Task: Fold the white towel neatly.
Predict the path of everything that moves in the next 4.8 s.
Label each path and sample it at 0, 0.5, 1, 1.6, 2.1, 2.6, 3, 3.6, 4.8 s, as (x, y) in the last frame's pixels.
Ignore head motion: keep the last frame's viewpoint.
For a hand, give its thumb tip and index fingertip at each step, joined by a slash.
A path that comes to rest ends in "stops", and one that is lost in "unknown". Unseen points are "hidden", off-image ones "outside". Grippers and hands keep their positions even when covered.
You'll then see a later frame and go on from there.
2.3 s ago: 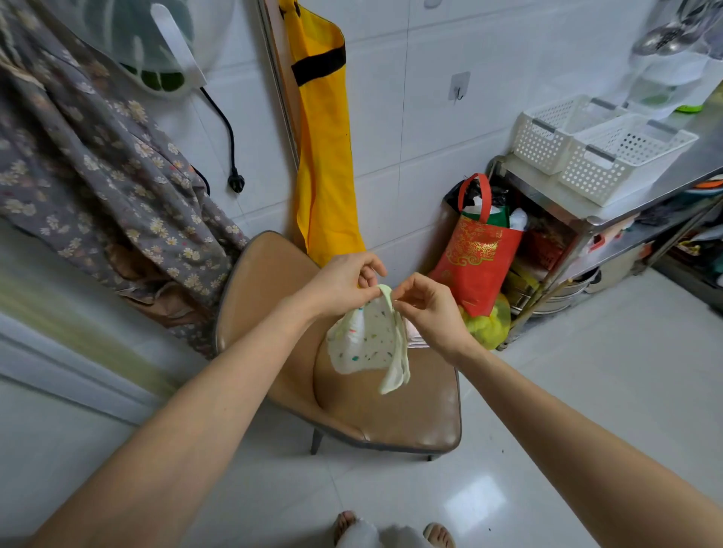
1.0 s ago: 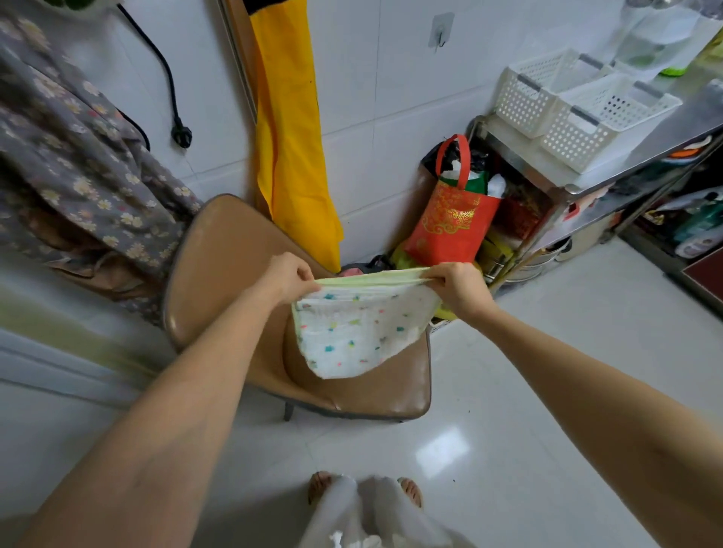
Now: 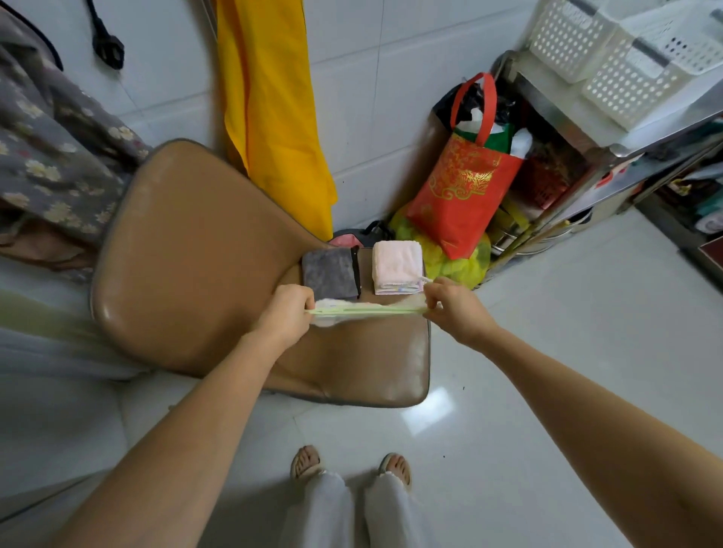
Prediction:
white patterned towel with green trim: (367, 311) (372, 369) (372, 366) (370, 367) (377, 368) (375, 366) (373, 366) (369, 363) (363, 350)
left hand: (304, 309)/(309, 313) (324, 399)/(329, 401) (334, 359)/(334, 362) (334, 359)/(339, 364) (358, 357)/(354, 369) (340, 353)/(341, 350) (340, 341)/(333, 345) (349, 357)/(348, 343) (336, 325)/(332, 319)
right hand: (429, 314)/(435, 309) (423, 390)/(423, 389) (413, 349)/(414, 350) (364, 368)/(350, 354) (372, 372)/(369, 365) (366, 365)/(365, 349) (363, 363)/(360, 350) (391, 366)/(394, 356) (391, 325)/(394, 323)

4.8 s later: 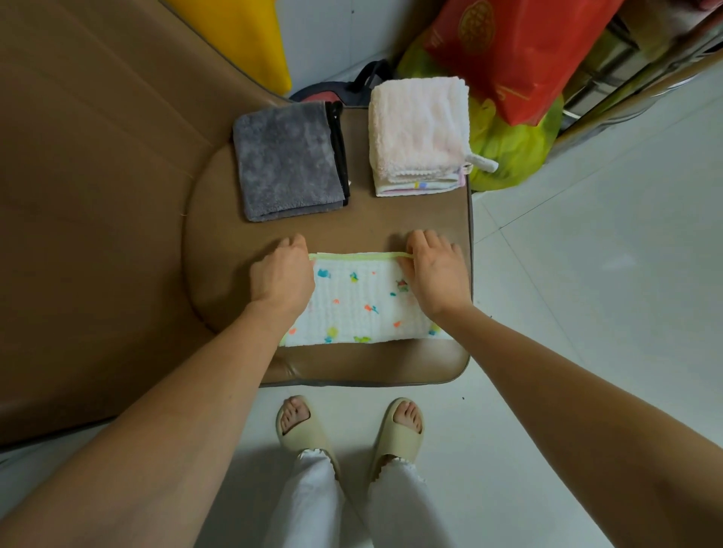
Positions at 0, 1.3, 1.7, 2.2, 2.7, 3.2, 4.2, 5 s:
white patterned towel with green trim: (359, 298) (345, 289) (323, 285) (373, 285) (387, 287) (349, 291) (335, 288) (327, 287)
left hand: (307, 257)/(300, 245) (254, 253)/(262, 271) (255, 252)/(251, 261) (345, 265)/(341, 269) (371, 263)/(378, 261) (339, 276)/(336, 266) (313, 263)/(318, 256) (291, 239)/(283, 249)
right hand: (407, 252)/(413, 249) (354, 295)/(354, 257) (329, 291)/(331, 253) (396, 262)/(409, 248) (387, 260)/(397, 251) (408, 290)/(377, 280) (347, 254)/(355, 259) (338, 339)/(333, 278)

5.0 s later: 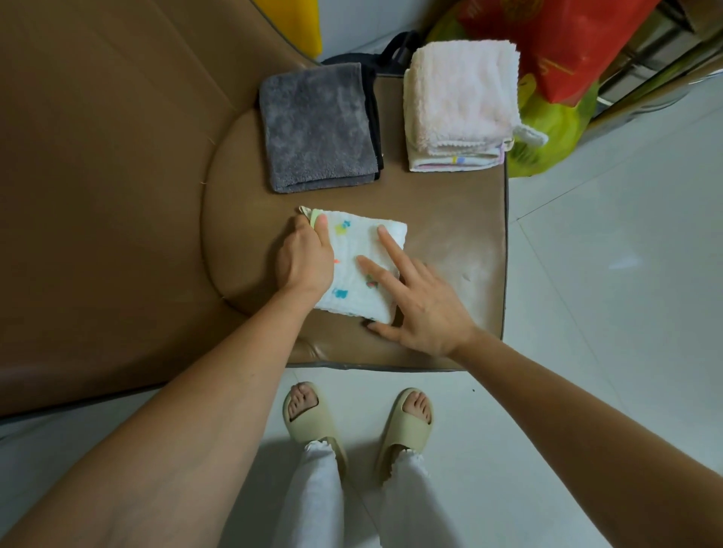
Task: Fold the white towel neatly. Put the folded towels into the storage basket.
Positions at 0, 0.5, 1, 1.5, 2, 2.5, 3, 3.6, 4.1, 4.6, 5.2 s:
white patterned towel with green trim: (356, 264) (352, 253) (354, 266) (355, 275) (315, 193) (313, 108) (315, 110) (344, 108) (352, 127) outside hidden
dark gray towel: (321, 128) (321, 128) (321, 128) (321, 128) (321, 128) (321, 128) (321, 128) (343, 132) (344, 157) hidden hidden
towel stack with pale pink top: (462, 104) (462, 104) (462, 104) (462, 104) (462, 104) (462, 104) (462, 104) (455, 111) (459, 155) outside hidden
left hand: (319, 212)/(308, 224) (312, 216)/(302, 228) (328, 224)/(310, 226) (332, 226)/(320, 226) (266, 112)/(276, 118) (269, 77)/(259, 102) (312, 95)/(300, 107) (343, 82)/(305, 87) (350, 105)/(307, 107) outside unknown
right hand: (367, 319)/(364, 254) (400, 273)/(374, 236) (366, 242)/(374, 202) (380, 243)/(387, 203) (347, 156)/(336, 165) (330, 64)/(349, 25) (322, 81)/(332, 47) (431, 113)/(433, 79) (440, 139)/(452, 106) outside unknown

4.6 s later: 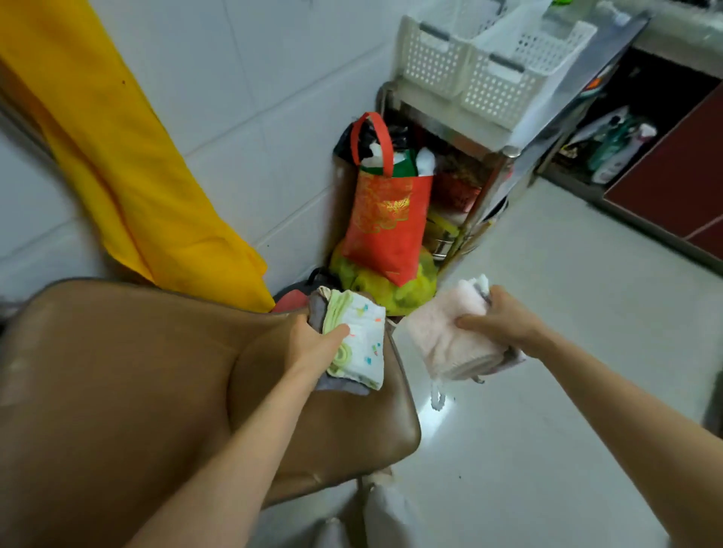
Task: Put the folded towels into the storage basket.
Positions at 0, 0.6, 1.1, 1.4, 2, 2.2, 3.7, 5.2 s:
white patterned towel with green trim: (357, 337) (678, 224) outside outside (537, 32) (532, 39) (525, 62) (531, 62)
dark gray towel: (339, 382) outside outside outside (601, 13) (594, 20) (571, 34) (574, 30)
towel stack with pale pink top: (461, 332) outside outside outside outside outside (558, 20) (558, 24)
left hand: (346, 327)/(326, 320) (686, 204)/(638, 193) outside outside (546, 11)/(508, 46) (537, 25)/(509, 48) (536, 59)/(503, 45) (529, 39)/(508, 38)
right hand: (454, 318)/(478, 305) outside outside outside outside (559, 7)/outside (533, 36)/(530, 17) (531, 20)/(520, 42)

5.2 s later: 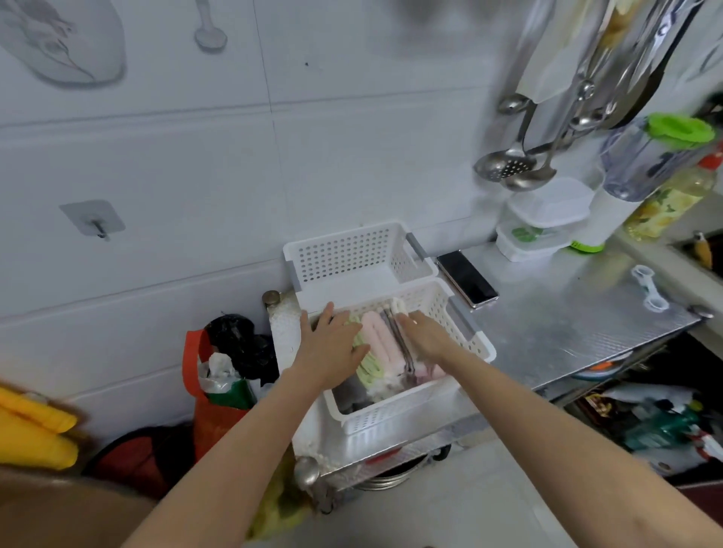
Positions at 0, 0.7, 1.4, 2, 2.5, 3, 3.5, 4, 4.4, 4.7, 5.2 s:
dark gray towel: (348, 393) hidden hidden hidden hidden hidden hidden hidden (341, 367) stops
plain white towel: hidden outside outside outside outside outside outside outside outside (611, 483) (388, 266)
bright pink towel bundle: hidden hidden hidden hidden hidden hidden outside outside outside (648, 424) (431, 260)
left hand: (366, 341)/(361, 320) outside outside unknown
right hand: (396, 311)/(403, 320) outside unknown

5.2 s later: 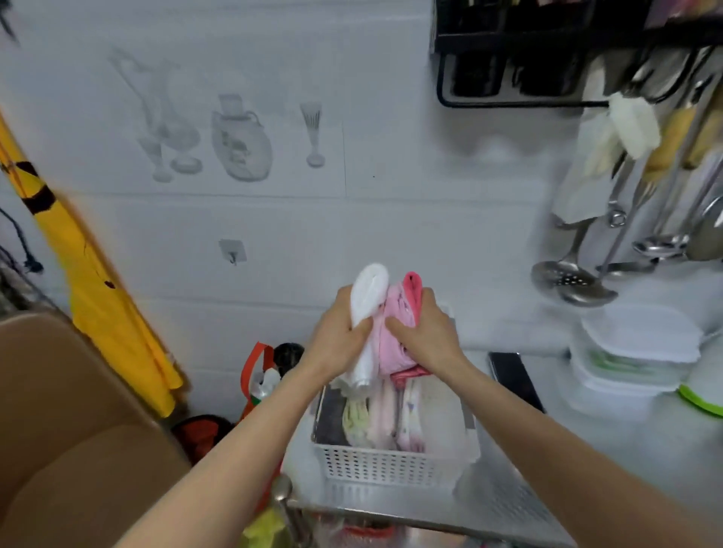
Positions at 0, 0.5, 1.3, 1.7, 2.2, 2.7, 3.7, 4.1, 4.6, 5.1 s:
plain white towel: (365, 322) (386, 284) (369, 321) (352, 319) (361, 321) (351, 314) stops
bright pink towel bundle: (401, 328) (423, 295) (415, 323) (410, 327) (420, 328) (445, 318) (420, 378) (405, 397) (412, 417) (419, 410)
left hand: (367, 314)/(362, 283) (383, 272)/(377, 257) (356, 304)/(341, 294) (344, 310)/(346, 281) (355, 312)/(347, 292) (387, 404)/(430, 396) (351, 401)/(370, 409) (370, 395)/(393, 402) (390, 400)/(426, 383) (420, 376)/(440, 380)
right hand: (389, 315)/(409, 297) (436, 293)/(440, 282) (424, 314)/(437, 311) (420, 325)/(430, 315) (433, 322)/(442, 314) (468, 324)/(479, 316) (443, 361)/(450, 355) (401, 396)/(418, 392) (411, 417)/(434, 396) (483, 401)/(481, 411)

